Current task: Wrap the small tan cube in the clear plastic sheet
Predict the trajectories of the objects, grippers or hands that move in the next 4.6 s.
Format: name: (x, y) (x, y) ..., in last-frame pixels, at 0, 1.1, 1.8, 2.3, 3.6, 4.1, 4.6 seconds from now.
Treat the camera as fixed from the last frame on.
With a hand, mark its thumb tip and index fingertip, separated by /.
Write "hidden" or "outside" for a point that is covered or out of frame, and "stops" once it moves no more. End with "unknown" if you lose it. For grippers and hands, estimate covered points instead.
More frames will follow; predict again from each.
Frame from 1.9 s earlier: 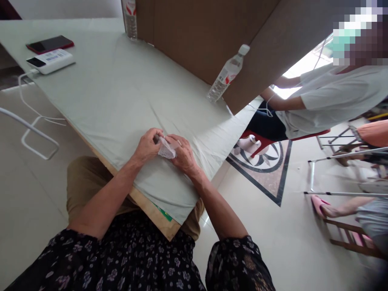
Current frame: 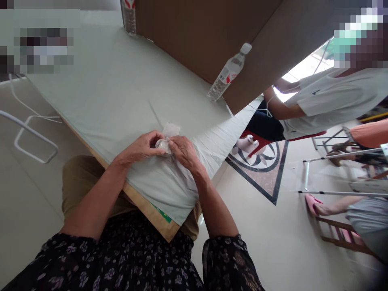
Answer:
left hand: (166, 152)/(164, 142) (167, 154)/(168, 143) (169, 149)/(166, 129) (164, 145)/(162, 126) (159, 135)/(162, 131) (161, 137)/(158, 126) (151, 132)/(151, 124)
right hand: (169, 140)/(163, 142) (177, 133)/(177, 130) (163, 154)/(168, 133) (166, 143)/(169, 131) (164, 152)/(158, 145) (158, 150)/(160, 132) (169, 142)/(173, 129)

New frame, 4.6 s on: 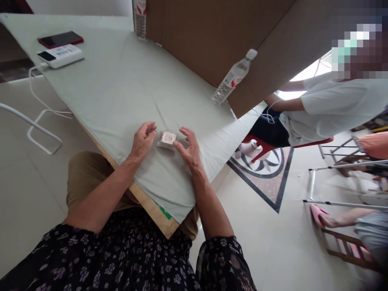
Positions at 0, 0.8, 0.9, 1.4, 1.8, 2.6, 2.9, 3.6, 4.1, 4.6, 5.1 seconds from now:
small tan cube: (168, 140) (166, 140) (166, 139) (168, 140) (169, 144) (166, 147) (167, 143) (168, 141) (168, 141) (173, 141) (200, 139)
clear plastic sheet: (168, 140) (166, 139) (166, 138) (170, 138) (172, 134) (166, 135) (174, 129) (170, 131) (166, 138) stops
left hand: (155, 131)/(156, 123) (158, 135)/(160, 130) (159, 136)/(161, 130) (161, 138)/(162, 128) (166, 140)/(164, 124) (157, 126)/(163, 127) (165, 136)/(157, 134) (147, 125)/(146, 122) (157, 141)/(154, 147) (163, 158)/(162, 134) (165, 148)/(165, 130)
right hand: (172, 141)/(177, 130) (170, 139)/(168, 140) (169, 139)/(168, 142) (175, 125)/(173, 128) (177, 102)/(177, 106) (175, 127)/(175, 132) (185, 125)/(183, 131) (193, 124)/(192, 123) (173, 165)/(170, 161) (170, 144)/(172, 132) (194, 137)/(195, 127)

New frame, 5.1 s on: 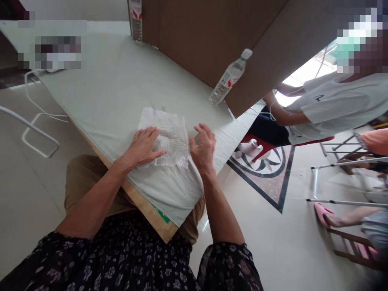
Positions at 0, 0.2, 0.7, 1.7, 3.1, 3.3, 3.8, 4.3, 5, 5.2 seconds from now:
small tan cube: (198, 140) (203, 138) (203, 138) (162, 141) (164, 142) (164, 142) (164, 140) (164, 143) (161, 145) (160, 146)
clear plastic sheet: (165, 138) (165, 138) (165, 138) (165, 138) (165, 138) (162, 135) (162, 129) (165, 132) stops
left hand: (162, 150)/(162, 131) (163, 144)/(165, 129) (159, 150)/(154, 132) (157, 158)/(155, 132) (155, 165)/(158, 152) (157, 147)/(158, 148) (161, 139)/(158, 141) (161, 140)/(158, 142) (157, 138)/(155, 138) (149, 137)/(147, 133)
right hand: (191, 138)/(192, 128) (169, 139)/(165, 128) (173, 148)/(177, 138) (164, 149)/(160, 133) (172, 155)/(168, 157) (172, 148)/(173, 148) (167, 138)/(171, 142) (168, 139)/(171, 142) (164, 146)/(160, 145) (160, 148)/(157, 144)

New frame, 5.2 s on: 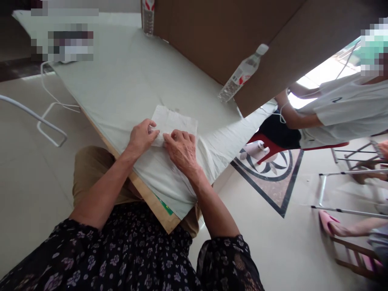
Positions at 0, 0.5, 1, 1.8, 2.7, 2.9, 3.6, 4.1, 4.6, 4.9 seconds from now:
small tan cube: (167, 141) (166, 140) (165, 140) (169, 141) (175, 144) stops
clear plastic sheet: (173, 127) (171, 126) (175, 128) (180, 129) (181, 133) (181, 132) (180, 130) (176, 130) stops
left hand: (156, 131)/(155, 127) (155, 134)/(145, 132) (157, 135)/(152, 136) (162, 139)/(168, 141) (172, 144)/(174, 144) (172, 144)/(174, 143) (173, 143)/(174, 145) (173, 144)/(177, 144) (168, 145)/(171, 132) (173, 142)/(172, 138)
right hand: (166, 142)/(164, 138) (165, 142)/(164, 139) (165, 140)/(164, 138) (174, 143)/(168, 144) (187, 141)/(197, 134) (185, 141)/(195, 132) (181, 137)/(189, 125) (176, 137)/(180, 126) (176, 149)/(171, 129) (177, 149)/(174, 127)

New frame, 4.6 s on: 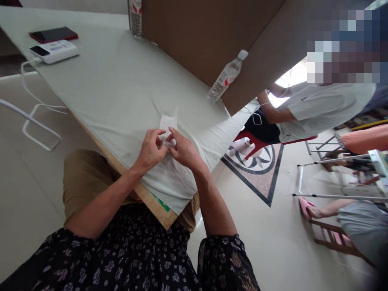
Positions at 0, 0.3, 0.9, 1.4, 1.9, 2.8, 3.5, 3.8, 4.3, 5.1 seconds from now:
small tan cube: (168, 141) (169, 141) (169, 141) (170, 142) (171, 140) (169, 145) (169, 145) (168, 142) (167, 144) (161, 135)
clear plastic sheet: (169, 129) (169, 128) (170, 130) (171, 128) (171, 128) (171, 146) (169, 142) (168, 139) (167, 141) (162, 133)
left hand: (162, 144)/(165, 132) (167, 141)/(166, 138) (167, 142)/(171, 132) (168, 142)/(173, 137) (169, 143)/(175, 132) (166, 144)/(166, 137) (166, 143)/(163, 142) (170, 142)/(171, 131) (168, 141)/(169, 131) (161, 128)/(162, 127)
right hand: (170, 148)/(164, 128) (171, 148)/(167, 127) (178, 136)/(176, 126) (180, 130)/(176, 125) (167, 124)/(174, 125) (171, 147)/(167, 142) (171, 139)/(169, 141) (171, 132)/(172, 140) (170, 137)/(168, 136) (160, 122)/(161, 124)

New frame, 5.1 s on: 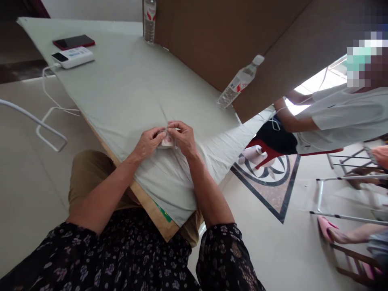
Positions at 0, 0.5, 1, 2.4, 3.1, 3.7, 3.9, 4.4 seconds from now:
clear plastic sheet: (167, 138) (165, 140) (166, 139) (168, 137) (169, 137) (177, 131) (173, 130) (173, 130)
left hand: (166, 133)/(168, 132) (161, 131)/(165, 134) (158, 129)/(163, 131) (163, 138)/(163, 128) (165, 143)/(164, 125) (167, 153)/(170, 147) (168, 150)/(168, 150) (170, 147)/(166, 142)
right hand: (166, 127)/(167, 129) (164, 149)/(162, 140) (161, 145)/(167, 125) (172, 138)/(170, 135) (173, 116)/(171, 120) (183, 93)/(183, 101) (195, 97)/(192, 104) (171, 129)/(169, 126)

